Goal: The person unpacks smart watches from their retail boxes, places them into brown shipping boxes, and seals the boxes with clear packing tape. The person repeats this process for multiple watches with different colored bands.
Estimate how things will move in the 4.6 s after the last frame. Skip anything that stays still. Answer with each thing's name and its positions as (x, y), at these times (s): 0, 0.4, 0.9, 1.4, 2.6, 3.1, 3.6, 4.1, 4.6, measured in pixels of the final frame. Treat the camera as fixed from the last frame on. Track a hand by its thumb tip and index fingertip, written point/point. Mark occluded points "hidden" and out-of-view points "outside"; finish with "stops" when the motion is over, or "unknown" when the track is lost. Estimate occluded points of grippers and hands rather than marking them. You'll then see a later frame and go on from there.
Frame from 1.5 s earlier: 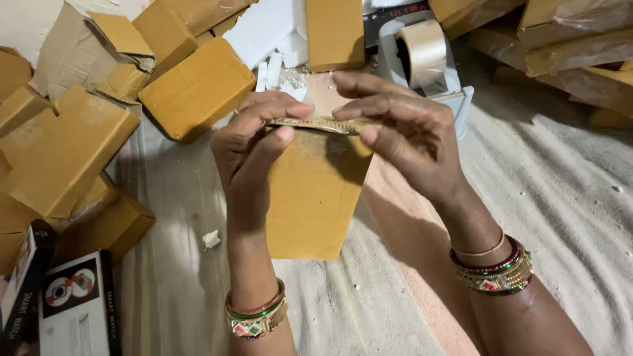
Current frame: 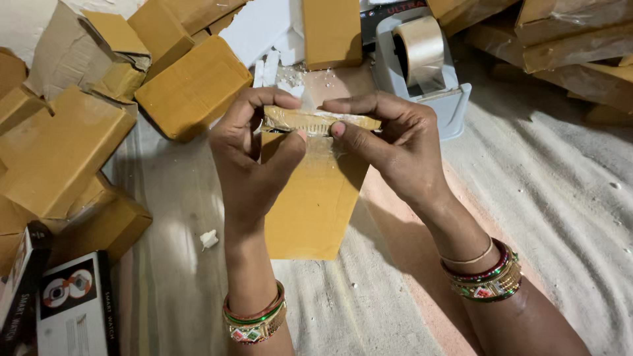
brown cardboard shipping box: (309, 188) (299, 187) (326, 131) (305, 128) (303, 133) (303, 134) (315, 130) stops
strip of clear tape: hidden hidden hidden hidden (443, 98) (417, 110) (383, 126) (329, 120) (328, 110)
left hand: (297, 133)/(288, 107) (275, 140)/(275, 121) (310, 110)/(284, 85) (301, 115)/(281, 99) (298, 106)/(280, 88) (296, 109)/(278, 91) (323, 122)/(311, 94) (322, 136)/(326, 101) (332, 118)/(322, 106)
right hand: (339, 127)/(332, 109) (322, 165)/(312, 122) (376, 96)/(391, 48) (431, 85)/(450, 94) (445, 105)/(443, 113) (463, 122)/(460, 126) (394, 117)/(399, 118) (341, 117)/(346, 115) (339, 113)/(389, 71)

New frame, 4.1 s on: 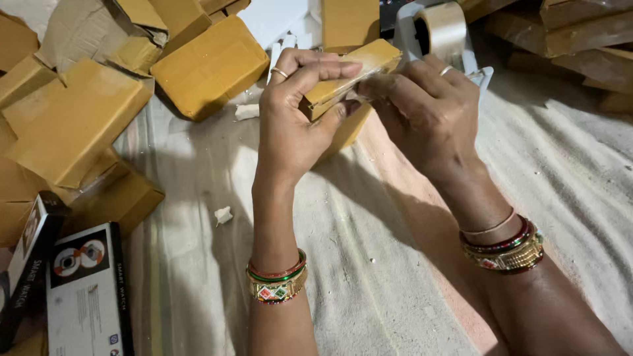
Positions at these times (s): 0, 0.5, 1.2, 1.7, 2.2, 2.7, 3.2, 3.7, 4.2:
brown cardboard shipping box: (344, 97) (343, 98) (335, 105) (337, 106) (341, 106) (319, 129) (327, 142) (325, 133) (323, 141)
strip of clear tape: (354, 91) (356, 79) (325, 73) (347, 99) (338, 100) (362, 96) hidden hidden hidden
left hand: (346, 108)/(354, 69) (359, 88)/(350, 75) (310, 68)/(309, 67) (346, 89)/(312, 64) (355, 127)/(316, 76) (283, 117)/(264, 107) (278, 128)/(275, 118) (271, 125)/(267, 113) (253, 156)/(264, 148)
right hand: (367, 89)/(373, 86) (366, 83)/(425, 37) (352, 104)/(342, 81) (354, 120)/(353, 91) (362, 108)/(363, 89) (379, 110)/(381, 97) (310, 176)/(305, 137) (348, 117)/(379, 83) (377, 124)/(380, 82)

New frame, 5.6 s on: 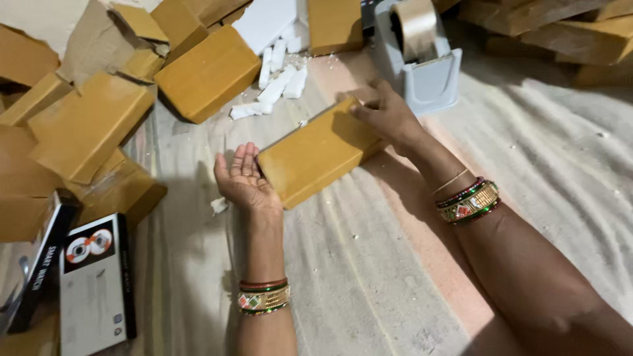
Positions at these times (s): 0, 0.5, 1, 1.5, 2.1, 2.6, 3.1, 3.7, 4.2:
brown cardboard shipping box: (321, 151) (385, 14) hidden hidden hidden hidden hidden hidden hidden
black smart watch retail box: (96, 285) (96, 285) (96, 285) (96, 285) (127, 251) (197, 162) (327, 160) (325, 154) (309, 148)
left hand: (213, 160)/(242, 146) (210, 157)/(238, 137) (227, 154)/(246, 146) (227, 158)/(241, 152) (250, 146)/(261, 142) (226, 162)/(252, 146) (276, 146)/(282, 145) (299, 149)/(300, 137) (268, 141)/(298, 136)
right hand: (354, 108)/(362, 92) (436, 17)/outside unknown

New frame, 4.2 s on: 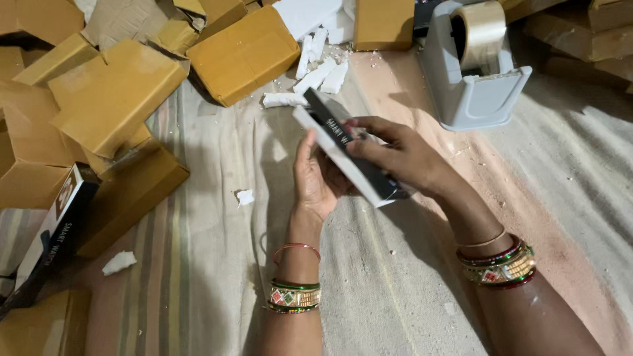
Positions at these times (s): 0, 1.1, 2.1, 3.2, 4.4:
black smart watch retail box: (356, 145) (428, 130) (450, 128) stops
white watch box tray: (338, 160) (310, 143) (316, 153) (286, 152) (281, 152)
white charging cable: hidden (387, 175) (371, 134) (295, 169) (294, 169)
orange watch strap half: hidden (361, 172) hidden (366, 146) (304, 147)
orange watch strap half with buckle: hidden (373, 198) (373, 198) (373, 198) (355, 186)
left hand: (308, 132)/(339, 130) (312, 130)/(314, 121) (283, 145)/(317, 115) (246, 149)/(281, 109) (242, 154)/(270, 111)
right hand: (355, 149)/(351, 125) (391, 124)/(401, 108) (372, 132)/(376, 124) (373, 161)/(377, 157) (353, 195)/(364, 182)

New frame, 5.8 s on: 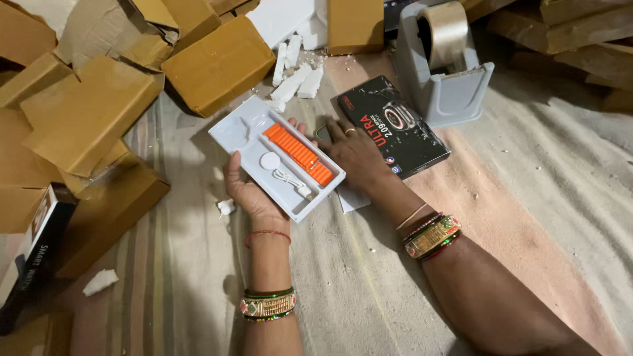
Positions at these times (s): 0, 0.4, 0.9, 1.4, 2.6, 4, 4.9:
black smart watch retail box: (394, 129) (394, 129) (394, 129) (394, 129) (394, 129) (394, 129) (325, 136)
white watch box tray: (277, 158) (289, 159) (312, 163) (315, 165) (339, 181) (323, 173) (293, 164)
white charging cable: (284, 174) (294, 178) (314, 183) (315, 185) (330, 203) (319, 196) hidden
orange watch strap half: (292, 149) (303, 151) (327, 157) (330, 159) (356, 183) hidden hidden
orange watch strap half with buckle: (312, 166) (325, 173) (345, 183) (348, 185) (358, 216) (348, 202) hidden
smart watch body: (324, 135) (342, 110) (413, 107) (411, 110) (327, 129) (299, 125) (267, 129)
white paper leaflet: (351, 196) (351, 196) hidden hidden hidden (331, 134) (312, 170)
left hand: (234, 156)/(271, 118) (246, 150)/(289, 117) (273, 145)/(317, 124) (276, 149)/(304, 134) (306, 137)/(332, 138) (277, 136)/(312, 132) (250, 142)/(277, 128)
right hand: (320, 150)/(310, 134) (341, 115)/(332, 99) (451, 69)/(388, 70) (460, 64)/(389, 51) (340, 125)/(344, 114) (341, 123)/(351, 104) (325, 162)/(338, 121)

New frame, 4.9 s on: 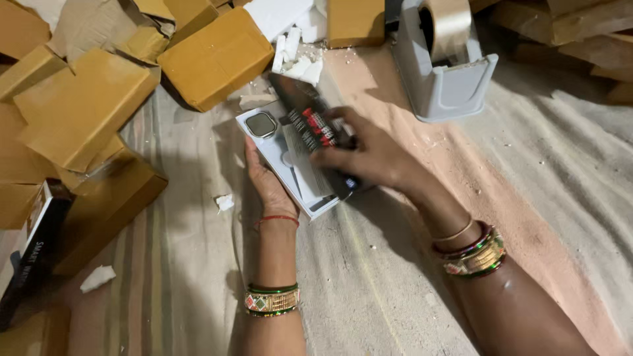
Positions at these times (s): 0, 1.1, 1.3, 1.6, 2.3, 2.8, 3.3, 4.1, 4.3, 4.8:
brown cardboard shipping box: (356, 22) (356, 22) (356, 22) (356, 22) outside outside (405, 13) outside (359, 47) outside
black smart watch retail box: (318, 133) (312, 163) (329, 161) (363, 140) (368, 167) (394, 150) (394, 150) (398, 149) (392, 154) (459, 52)
left hand: (244, 137)/(272, 122) (279, 129)/(303, 124) (293, 130)/(314, 127) (291, 133)/(312, 134) (307, 8)/(283, 23) (261, 64)/(269, 75) (238, 90)/(247, 100) (268, 76)/(227, 57) (281, 74)/(255, 66) (305, 72)/(291, 73)
right hand: (320, 159)/(334, 115) (307, 207)/(315, 135) (327, 149)/(346, 116) (367, 116)/(375, 90) (367, 144)/(371, 110) (379, 77)/(383, 76) (367, 78)/(365, 75) (369, 134)/(389, 103) (373, 154)/(399, 101) (479, 35)/(454, 39)

